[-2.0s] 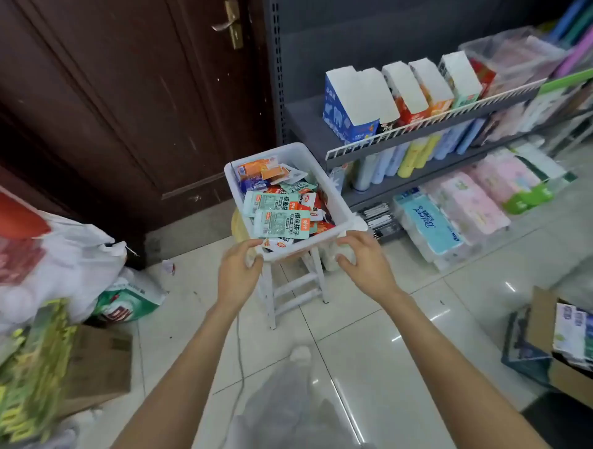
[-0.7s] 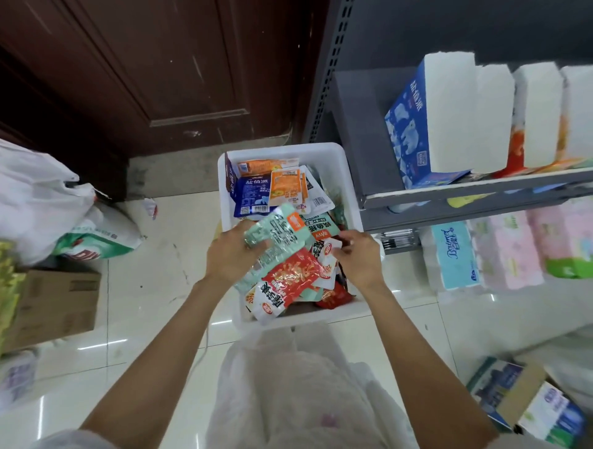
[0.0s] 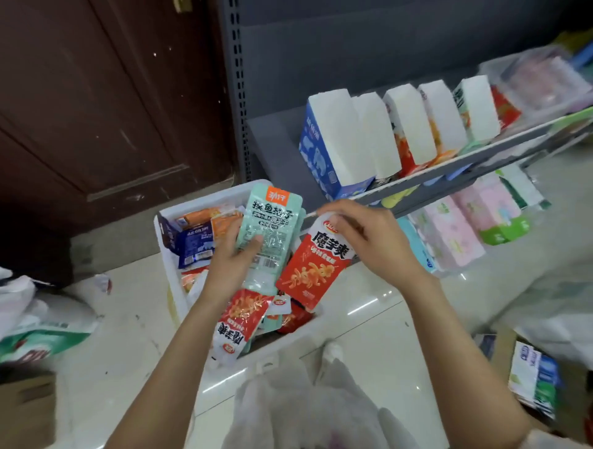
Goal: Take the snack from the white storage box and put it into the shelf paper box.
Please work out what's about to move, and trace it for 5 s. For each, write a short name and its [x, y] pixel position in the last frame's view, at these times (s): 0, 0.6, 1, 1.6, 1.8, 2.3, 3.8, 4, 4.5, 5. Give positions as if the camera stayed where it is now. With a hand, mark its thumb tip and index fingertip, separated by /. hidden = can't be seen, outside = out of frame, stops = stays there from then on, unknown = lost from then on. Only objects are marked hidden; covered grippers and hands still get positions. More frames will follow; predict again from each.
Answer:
mint green snack packet bunch: [270, 231] [465, 178] [427, 159] [433, 94] [454, 88] [495, 93] [497, 123] [495, 126] [484, 132] [484, 132]
red konjac snack packet: [316, 263] [475, 215] [500, 122] [424, 150] [426, 154] stops
left hand: [262, 231]/[259, 216] [484, 200]/[451, 180] [430, 148]/[413, 138] [464, 85]/[431, 99] [488, 74]/[446, 92] [510, 74]/[522, 76] [492, 112]/[483, 114] [491, 114]/[484, 112] [508, 102]/[506, 92] [313, 241]/[307, 231]
right hand: [333, 214]/[320, 211] [488, 198]/[490, 188] [527, 118]/[527, 112] [432, 165]/[423, 149] [472, 123]/[461, 100] [506, 86]/[499, 77] [510, 136]/[509, 132] [511, 134]/[507, 132] [538, 101]/[532, 95] [388, 203]/[375, 207]

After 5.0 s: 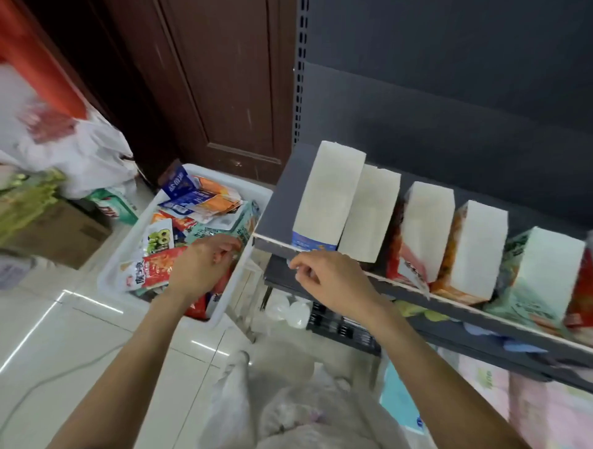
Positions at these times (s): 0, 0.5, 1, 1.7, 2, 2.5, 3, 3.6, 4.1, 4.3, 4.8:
red konjac snack packet: [156, 268] [156, 268] [156, 268] [158, 251] [150, 253] [126, 245] [122, 240] [142, 235] [139, 214] [182, 221] [324, 247]
mint green snack packet pair: hidden [196, 233] [196, 233] [209, 238] [204, 234] [221, 247] [216, 226] [197, 189] [213, 222] [227, 235] [458, 336]
red konjac snack packet: hidden [165, 217] [165, 217] [165, 217] [169, 220] [183, 236] [176, 227] [143, 177] [166, 205] [189, 208] [348, 272]
blue snack packet: hidden hidden hidden hidden hidden [199, 265] [197, 256] [152, 208] [176, 228] [197, 234] [359, 256]
white seaweed snack packet: [159, 238] [159, 238] [159, 238] [166, 271] [167, 270] [149, 257] [152, 247] [176, 239] [164, 252] [181, 261] [322, 318]
left hand: [229, 252]/[235, 242] [172, 272]/[167, 239] [175, 264]/[171, 230] [169, 255]/[153, 240] [162, 251]/[155, 245] [142, 234]/[135, 227] [138, 228]/[135, 223] [147, 225]/[158, 219] [172, 206]/[176, 200] [196, 217]/[196, 204] [346, 266]/[333, 242]
right hand: [298, 268]/[289, 264] [184, 273]/[191, 240] [207, 271]/[197, 248] [201, 236]/[225, 242] [202, 238]/[210, 241] [223, 263]/[236, 256] [218, 248]/[229, 238] [188, 216]/[198, 202] [209, 244]/[216, 233] [225, 256]/[250, 231] [429, 378]/[465, 336]

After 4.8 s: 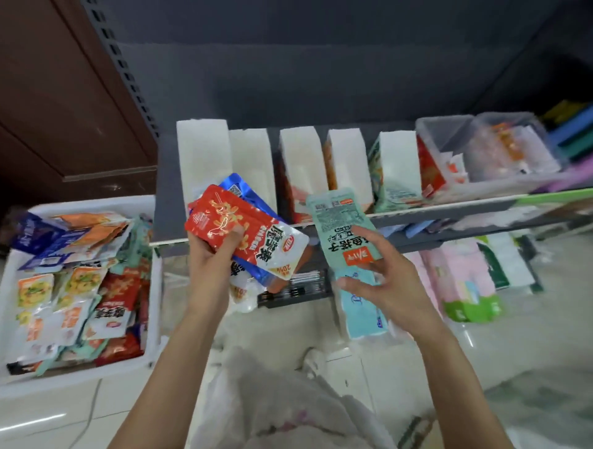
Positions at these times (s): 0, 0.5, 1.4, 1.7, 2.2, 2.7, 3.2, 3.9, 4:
red konjac snack packet: [206, 218] [346, 175] [347, 194] [308, 226] [237, 220] [217, 226] [222, 223] [172, 211] [160, 204]
mint green snack packet pair: [345, 236] [453, 165] [403, 189] stops
red konjac snack packet: [246, 231] [383, 202] [394, 169] [409, 174] [331, 161] [303, 204] [288, 177] stops
blue snack packet: [248, 213] [388, 192] [372, 194] [333, 206] [260, 199] [241, 205] [248, 207] [204, 196] [191, 180]
white seaweed snack packet: [241, 282] [360, 248] [364, 231] [329, 258] [258, 251] [239, 254] [242, 257] [193, 246] [193, 239]
left hand: [240, 227]/[220, 212] [374, 194]/[352, 178] [374, 185]/[353, 170] [328, 210]/[302, 190] [254, 200]/[228, 184] [235, 205]/[212, 189] [247, 208]/[226, 189] [183, 209]/[174, 186] [163, 204]/[143, 182]
right hand: [338, 279]/[347, 233] [474, 165]/[466, 166] [393, 189]/[398, 188] [404, 203]/[414, 188] [342, 161]/[343, 139] [314, 204]/[297, 198] [291, 231]/[256, 193] [252, 218]/[217, 203] [236, 195]/[208, 183]

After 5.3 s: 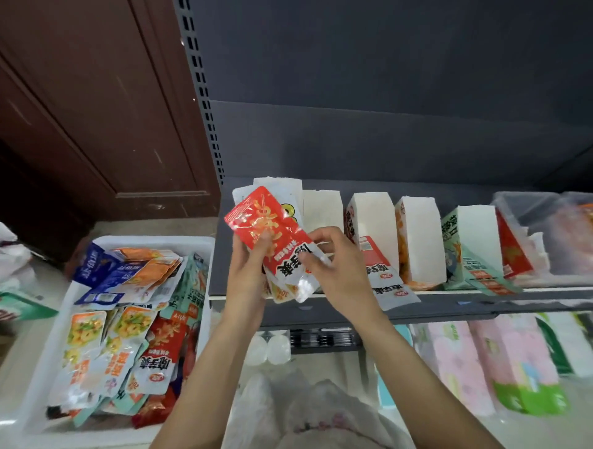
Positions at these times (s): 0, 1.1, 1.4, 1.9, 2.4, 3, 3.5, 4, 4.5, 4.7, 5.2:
red konjac snack packet: [276, 243] [379, 265] [378, 267] stops
white seaweed snack packet: [283, 222] [365, 237] [397, 246] [366, 219] [391, 231] [430, 199] [359, 234] [341, 291] [342, 389] stops
white seaweed snack packet: hidden [329, 206] [354, 219] [439, 238] [405, 245] [428, 221] [420, 241] [400, 234] [361, 231] [347, 232] [339, 241]
left hand: [272, 232]/[264, 216] [353, 227]/[345, 213] [372, 226]/[376, 218] [341, 220]/[349, 203] [366, 231]/[372, 224] [375, 232]/[376, 223] [348, 207]/[334, 208] [353, 289]/[341, 276] [343, 257]/[340, 232] [327, 239]/[331, 234] [307, 251]/[310, 221]
right hand: [298, 250]/[307, 235] [399, 266]/[382, 235] [404, 257]/[383, 248] [465, 234]/[469, 222] [429, 231]/[426, 215] [449, 217]/[448, 204] [444, 237]/[447, 218] [411, 238]/[437, 218] [363, 234]/[391, 210] [373, 225]/[383, 212] [360, 242]/[360, 241]

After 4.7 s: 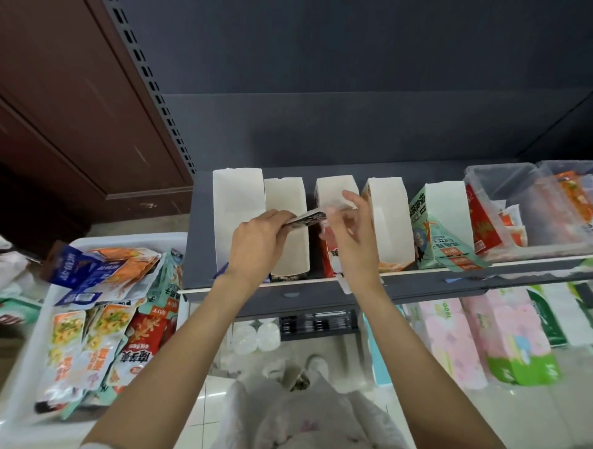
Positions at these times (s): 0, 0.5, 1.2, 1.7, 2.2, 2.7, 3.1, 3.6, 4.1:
white seaweed snack packet: [307, 218] [300, 228] [293, 263] stops
orange and white snack packet: hidden hidden hidden hidden [115, 277] [115, 277] [113, 285] [83, 291] [43, 345]
left hand: [286, 227]/[291, 221] [271, 240]/[272, 210] [269, 233]/[274, 216] [112, 331]/[112, 322] [26, 375]/[17, 361] [84, 339]/[69, 318] [92, 342]/[73, 321] [69, 314]/[75, 289] [45, 361]/[31, 354]
right hand: [325, 210]/[338, 195] [316, 228]/[317, 227] [317, 266]/[294, 258] [175, 312]/[155, 315] [107, 319]/[89, 288] [108, 292]/[102, 290] [106, 300]/[107, 299] [86, 259]/[83, 252] [100, 344]/[138, 331]

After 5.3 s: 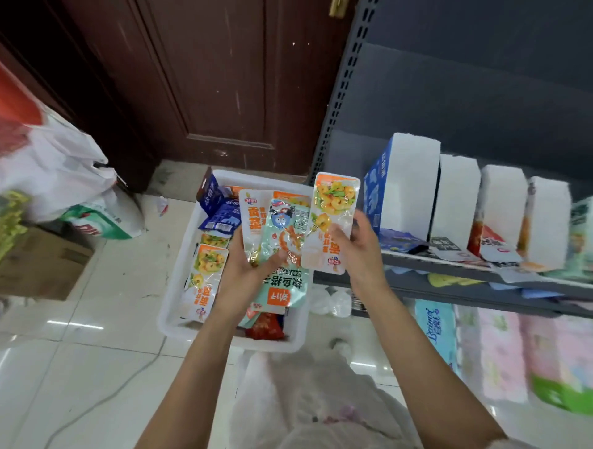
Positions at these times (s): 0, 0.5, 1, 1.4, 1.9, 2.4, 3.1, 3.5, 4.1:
orange and white snack packet: [331, 222] [501, 264] [548, 238] [504, 257] stops
mint green snack packet: [283, 256] [432, 232] [577, 237] outside outside outside outside stops
orange and white snack packet: [292, 200] [447, 175] outside outside outside outside outside outside outside
orange and white snack packet: [257, 222] [387, 193] [516, 192] [538, 183] [555, 183] [580, 189] [587, 190] [583, 193] [551, 199]
orange and white snack packet: hidden hidden hidden hidden hidden hidden hidden [583, 181] [544, 188]
left hand: [290, 251]/[264, 221] [418, 226]/[398, 200] [555, 232]/[523, 192] [579, 228]/[543, 181] [577, 212]/[569, 187] outside/[583, 186] outside/[590, 188] outside/[580, 180] [564, 215]/[551, 174]
right hand: [330, 226]/[335, 210] [519, 278]/[552, 245] outside outside/[589, 232] outside outside outside outside outside

